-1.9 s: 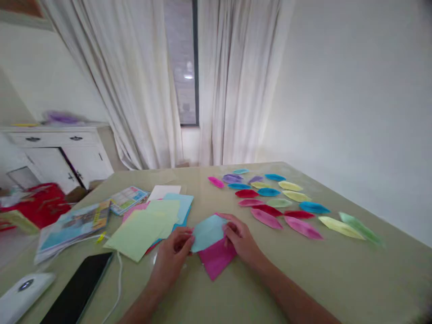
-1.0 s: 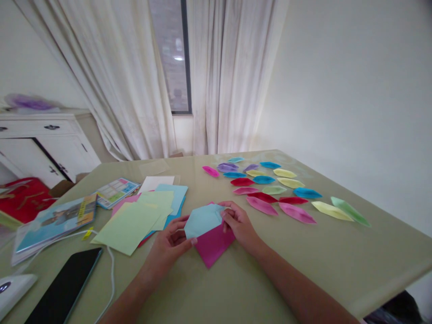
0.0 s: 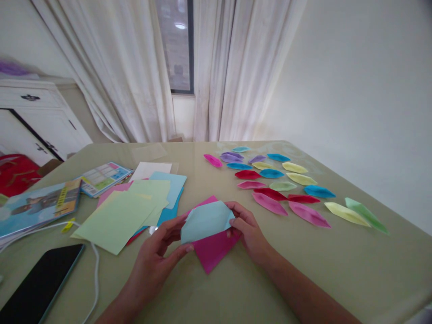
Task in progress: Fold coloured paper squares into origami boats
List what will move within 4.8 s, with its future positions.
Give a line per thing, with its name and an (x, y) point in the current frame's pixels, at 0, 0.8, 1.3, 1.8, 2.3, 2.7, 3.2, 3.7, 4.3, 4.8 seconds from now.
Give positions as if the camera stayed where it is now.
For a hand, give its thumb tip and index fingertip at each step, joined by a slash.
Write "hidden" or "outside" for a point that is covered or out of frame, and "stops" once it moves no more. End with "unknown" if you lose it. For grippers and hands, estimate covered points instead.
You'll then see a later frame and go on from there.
light blue folded paper: (207, 221) (208, 231) (208, 226) (198, 223) (201, 233) (201, 238) (199, 244) (207, 276) (207, 279) (205, 279)
left hand: (191, 244)/(186, 220) (191, 245)/(201, 239) (185, 236)/(187, 234) (189, 237)/(183, 232) (182, 229)/(186, 234) (181, 229)/(179, 225) (180, 229)/(180, 218) (201, 251)/(208, 233) (202, 253)/(206, 242) (200, 250)/(203, 243)
right hand: (228, 222)/(221, 211) (220, 220)/(222, 222) (220, 222)/(224, 226) (209, 241)/(210, 234) (209, 243)/(214, 250) (207, 246)/(215, 253) (207, 250)/(213, 253) (208, 247)/(208, 244) (207, 248)/(211, 240) (207, 249)/(210, 244)

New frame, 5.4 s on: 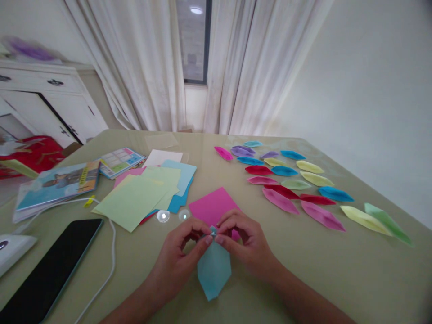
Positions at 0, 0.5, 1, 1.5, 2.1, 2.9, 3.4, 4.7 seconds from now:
light blue folded paper: (214, 265) (213, 267) (206, 271) (207, 270) (209, 259) (212, 270) (210, 270) (214, 219)
left hand: (210, 236)/(211, 236) (211, 238)/(213, 238) (209, 236)/(216, 235) (211, 238)/(211, 229) (211, 235)/(212, 239) (216, 241)/(214, 251) (213, 238)/(211, 256) (202, 222)/(206, 216)
right hand: (216, 238)/(219, 236) (215, 238)/(217, 236) (217, 237)/(218, 238) (218, 237)/(220, 237) (220, 229)/(221, 231) (219, 232)/(220, 235) (218, 233)/(219, 234) (233, 207)/(232, 211)

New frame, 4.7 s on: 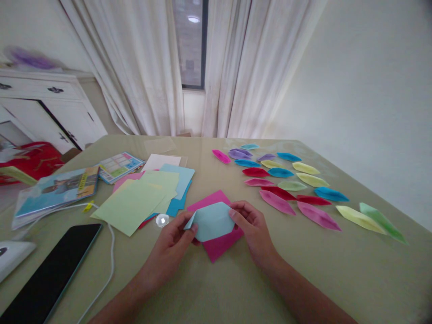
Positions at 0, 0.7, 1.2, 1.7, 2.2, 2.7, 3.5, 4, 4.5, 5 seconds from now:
light blue folded paper: (211, 221) (211, 229) (211, 232) (212, 233) (215, 242) (213, 243) (221, 253) (227, 263) (230, 262) (228, 267)
left hand: (200, 224)/(204, 218) (205, 230)/(205, 212) (208, 243)/(204, 217) (203, 233)/(205, 221) (203, 235)/(210, 229) (204, 234)/(209, 227) (203, 240)/(208, 231) (209, 246)/(209, 239) (205, 239)/(201, 238) (206, 240)/(210, 241)
right hand: (229, 209)/(229, 213) (204, 252)/(208, 221) (207, 254)/(210, 223) (221, 226)/(216, 217) (220, 226)/(221, 221) (212, 251)/(214, 225) (220, 223)/(221, 226) (215, 231)/(215, 233) (217, 230)/(221, 231) (215, 232)/(217, 232)

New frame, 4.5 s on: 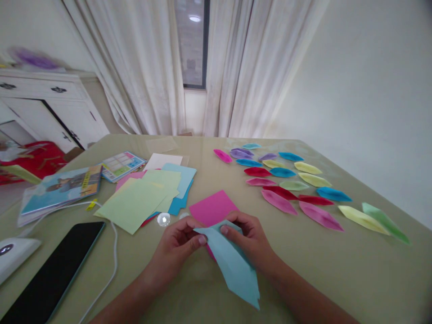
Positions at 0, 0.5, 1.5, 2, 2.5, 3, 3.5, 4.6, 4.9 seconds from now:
light blue folded paper: (232, 261) (230, 266) (216, 264) (217, 274) (219, 270) (218, 268) (220, 267) (212, 220) (215, 217)
left hand: (207, 237)/(203, 237) (209, 239)/(212, 240) (213, 242)/(212, 237) (214, 241)/(214, 242) (215, 242)/(216, 239) (215, 239)/(215, 238) (218, 242)/(216, 246) (197, 216)/(193, 214) (202, 221)/(202, 224)
right hand: (220, 228)/(223, 230) (217, 230)/(219, 231) (218, 239)/(217, 234) (218, 234)/(220, 238) (218, 233)/(218, 233) (217, 228)/(217, 232) (217, 226)/(218, 233) (231, 209)/(231, 214) (232, 207)/(231, 208)

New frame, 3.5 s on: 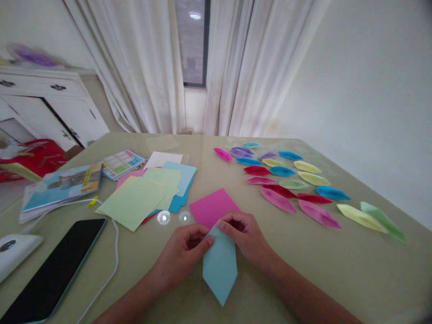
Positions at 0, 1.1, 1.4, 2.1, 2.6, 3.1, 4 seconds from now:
light blue folded paper: (220, 263) (212, 217) (215, 214) (215, 226) (213, 233) (209, 237) (207, 218)
left hand: (218, 239)/(216, 243) (197, 213)/(193, 211) (202, 219)/(202, 221) (202, 221)/(203, 224) (203, 221)/(204, 227) (202, 219)/(202, 227) (190, 206)/(195, 211)
right hand: (217, 223)/(218, 230) (231, 206)/(231, 211) (232, 204)/(231, 206) (224, 213)/(224, 218) (223, 217)/(223, 222) (218, 223)/(218, 230) (222, 215)/(233, 232)

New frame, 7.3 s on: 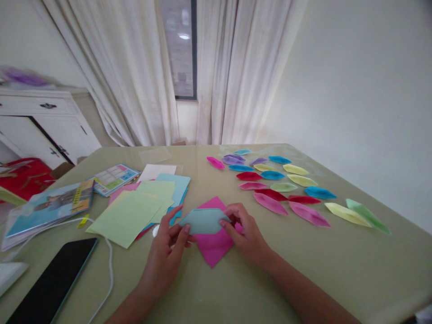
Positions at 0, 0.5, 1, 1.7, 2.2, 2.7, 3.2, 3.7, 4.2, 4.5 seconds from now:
left hand: (191, 226)/(182, 208) (192, 230)/(195, 215) (191, 224)/(192, 227) (190, 224)/(194, 226) (194, 226)/(194, 236) (193, 231)/(193, 229) (187, 235)/(194, 229) (188, 235)/(194, 232) (185, 234)/(193, 233) (192, 240)/(196, 230)
right hand: (221, 221)/(222, 217) (220, 222)/(219, 213) (218, 225)/(213, 224) (220, 228)/(209, 223) (216, 226)/(214, 230) (215, 227)/(214, 229) (212, 232)/(214, 228) (217, 236)/(216, 230) (215, 236)/(214, 230) (216, 233)/(212, 228)

